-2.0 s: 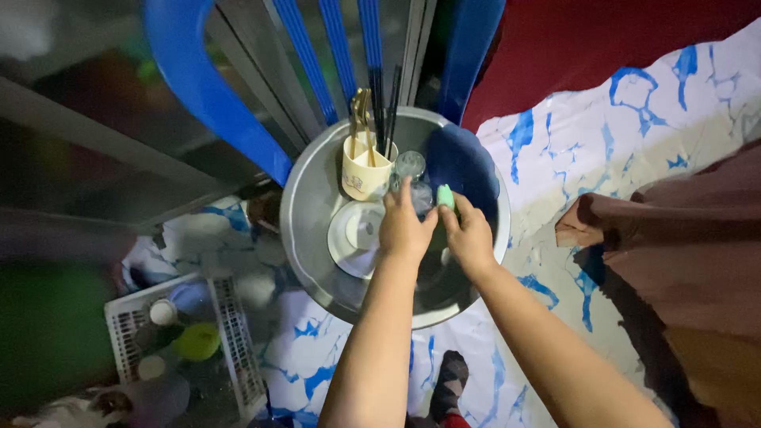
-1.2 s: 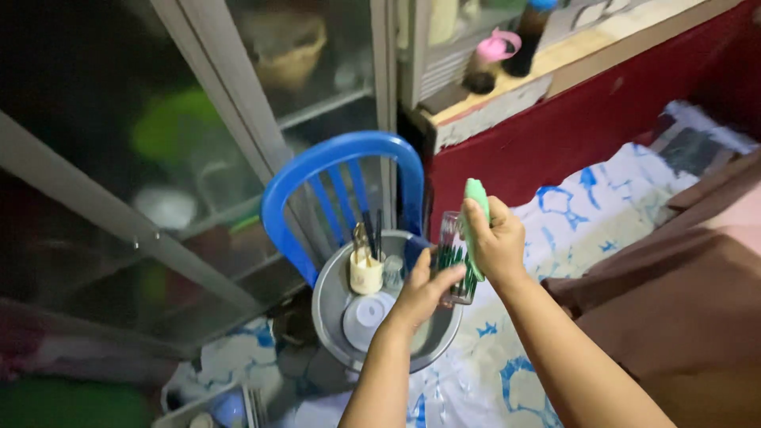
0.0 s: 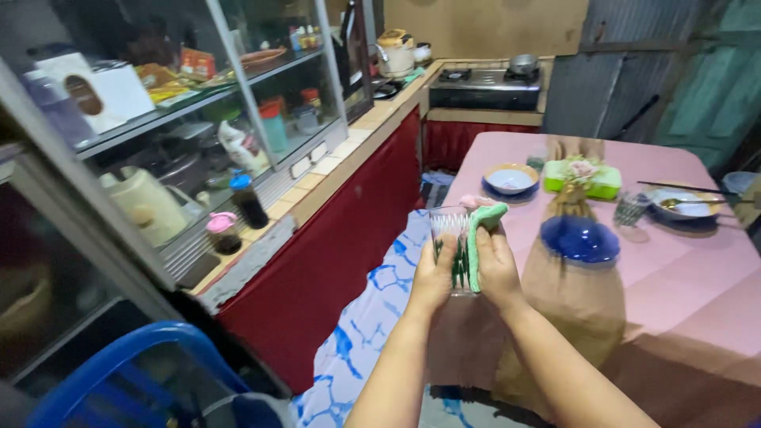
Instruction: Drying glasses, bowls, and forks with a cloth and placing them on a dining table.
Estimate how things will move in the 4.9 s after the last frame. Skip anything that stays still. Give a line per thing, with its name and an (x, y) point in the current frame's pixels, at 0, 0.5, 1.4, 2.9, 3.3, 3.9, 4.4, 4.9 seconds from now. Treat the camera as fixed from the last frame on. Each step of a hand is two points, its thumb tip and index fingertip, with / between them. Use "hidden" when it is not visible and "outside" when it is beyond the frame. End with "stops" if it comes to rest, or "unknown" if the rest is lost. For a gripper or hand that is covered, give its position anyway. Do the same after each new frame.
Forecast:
clear glass with green pattern: (453, 250) (522, 217) (525, 201) (579, 191) (583, 193) (582, 191) (579, 191) (567, 183)
green and pink cloth: (479, 232) (557, 216) (559, 209) (596, 189) (600, 183) (600, 170) (609, 166) (581, 183)
left hand: (451, 240)/(454, 239) (509, 204)/(537, 212) (511, 182)/(543, 187) (574, 174)/(585, 178) (576, 180)/(580, 184) (574, 177)/(579, 177) (569, 177)/(574, 172) (568, 164)/(560, 162)
right hand: (479, 229)/(476, 202) (562, 222)/(555, 210) (570, 217)/(573, 206) (607, 184)/(607, 166) (614, 178)/(616, 160) (599, 174)/(603, 164) (597, 174)/(618, 153) (580, 191)/(597, 166)

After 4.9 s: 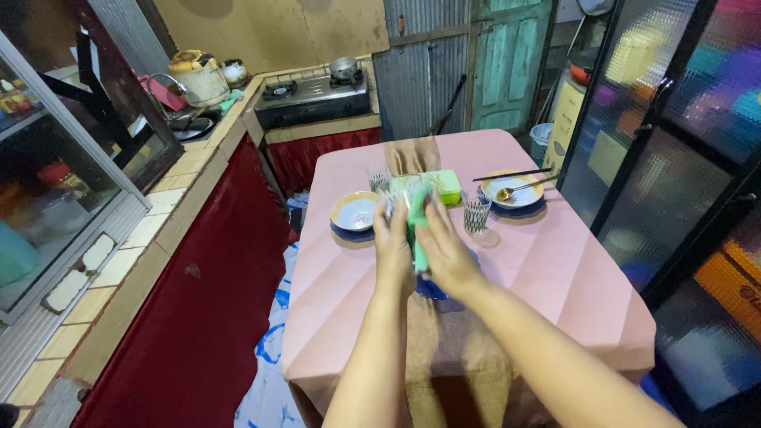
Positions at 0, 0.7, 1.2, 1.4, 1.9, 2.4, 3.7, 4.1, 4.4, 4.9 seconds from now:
clear glass with green pattern: (405, 221) (417, 205) (418, 205) (431, 215) (413, 212) (400, 210) (396, 198) (395, 206) (386, 202) (386, 204)
green and pink cloth: (419, 221) (441, 173) (441, 183) (448, 169) (429, 203) (421, 225) (418, 222) (412, 199) (408, 228) (405, 222)
left hand: (397, 204)/(391, 194) (419, 196)/(409, 186) (407, 194)/(412, 189) (417, 203)/(428, 194) (395, 198)/(406, 187) (392, 200)/(389, 194) (370, 190)/(387, 178) (385, 199)/(402, 191) (367, 195)/(387, 189) (369, 196)/(390, 187)
right hand: (420, 233)/(427, 196) (440, 178)/(441, 151) (437, 191)/(447, 160) (448, 174)/(459, 145) (429, 217)/(440, 188) (418, 238)/(432, 206) (422, 240)/(421, 199) (423, 213)/(416, 178) (420, 243)/(409, 212) (416, 238)/(406, 212)

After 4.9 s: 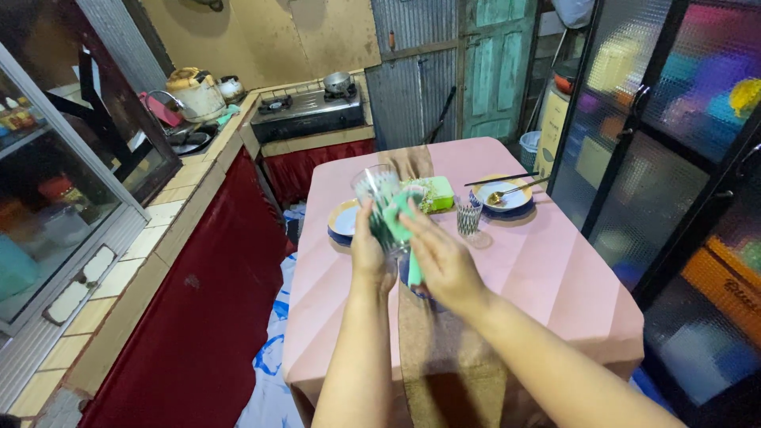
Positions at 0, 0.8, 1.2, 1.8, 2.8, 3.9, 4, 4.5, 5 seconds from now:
clear glass with green pattern: (384, 210) (387, 214) (393, 218) (433, 233) (410, 217) (410, 216) (412, 216) (421, 223) (416, 226)
green and pink cloth: (402, 226) (405, 230) (409, 225) (436, 193) (429, 229) (431, 226) (424, 224) (438, 233) (428, 257)
left hand: (367, 203)/(388, 194) (370, 205)/(392, 200) (375, 210)/(400, 200) (422, 213)/(428, 210) (370, 201)/(368, 194) (369, 198)/(368, 193) (370, 198)/(367, 192) (386, 197)/(385, 190) (379, 188)/(387, 191)
right hand: (413, 241)/(403, 216) (417, 244)/(405, 221) (418, 239)/(409, 213) (448, 177)/(439, 173) (415, 250)/(418, 233) (436, 232)/(426, 238) (442, 222)/(440, 233) (429, 254)/(431, 248) (422, 270)/(407, 242)

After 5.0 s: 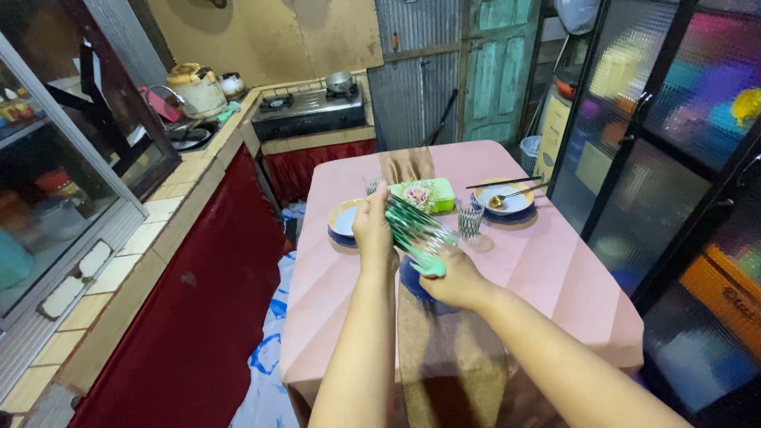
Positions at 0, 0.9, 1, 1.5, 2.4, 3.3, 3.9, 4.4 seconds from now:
green and pink cloth: (428, 258) (426, 262) (428, 255) (426, 262) (427, 255) (433, 244) (434, 246) (442, 224)
right hand: (422, 271)/(408, 243) (426, 266)/(407, 239) (424, 276)/(407, 242) (437, 270)/(427, 252) (434, 259)/(407, 233) (436, 259)/(415, 235) (433, 259)/(417, 241) (436, 235)/(429, 228)

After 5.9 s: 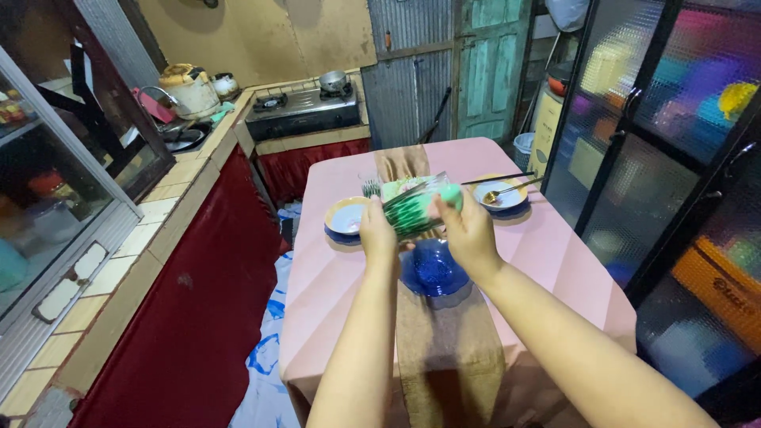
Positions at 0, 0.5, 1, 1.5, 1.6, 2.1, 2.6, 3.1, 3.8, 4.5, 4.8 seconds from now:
clear glass with green pattern: (415, 208) (424, 201) (427, 204) (425, 220) (425, 218) (411, 211) (439, 224) (452, 239) (399, 213) (393, 212) (375, 220)
green and pink cloth: (442, 199) (460, 183) (454, 187) (441, 191) (441, 190) (451, 191) (452, 191) (471, 181) (425, 223) (420, 246) (404, 253)
left hand: (374, 198)/(392, 203) (398, 203)/(391, 192) (398, 204)/(399, 196) (443, 246)/(415, 212) (440, 243)/(414, 212) (399, 212)/(409, 203) (433, 225)/(441, 215) (442, 231)/(443, 214) (413, 210)/(394, 193) (417, 220)/(365, 198) (396, 229)/(345, 204)
right hand: (439, 198)/(439, 200) (463, 175)/(451, 186) (452, 182)/(448, 193) (433, 196)/(432, 198) (434, 193)/(434, 197) (456, 205)/(448, 183) (453, 179)/(455, 160) (453, 168)/(462, 174) (429, 235)/(433, 202) (424, 226)/(409, 226) (403, 245)/(393, 240)

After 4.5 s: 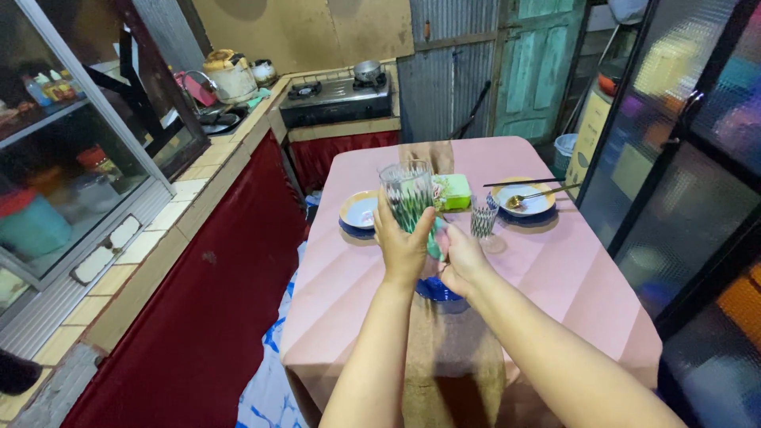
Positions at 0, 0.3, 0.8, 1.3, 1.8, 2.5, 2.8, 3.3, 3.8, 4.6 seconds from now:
clear glass with green pattern: (409, 202) (391, 209) (403, 220) (414, 226) (414, 234) (412, 236) (411, 234) (409, 234) (408, 233) (409, 242)
green and pink cloth: (435, 239) (418, 244) (428, 236) (432, 244) (427, 247) (426, 249) (426, 248) (423, 248) (422, 247) (438, 238)
left hand: (432, 212)/(383, 186) (412, 220)/(363, 191) (410, 233)/(391, 213) (417, 243)/(399, 217) (417, 252)/(400, 229) (416, 251)/(398, 232) (417, 250)/(398, 231) (416, 249)/(395, 231) (415, 248)/(393, 229) (399, 260)/(381, 227)
right hand: (441, 219)/(426, 218) (418, 237)/(409, 231) (419, 240)/(417, 215) (421, 243)/(425, 223) (418, 247)/(423, 241) (419, 250)/(429, 246) (420, 250)/(428, 243) (418, 249)/(425, 241) (419, 250)/(423, 236) (447, 248)/(440, 221)

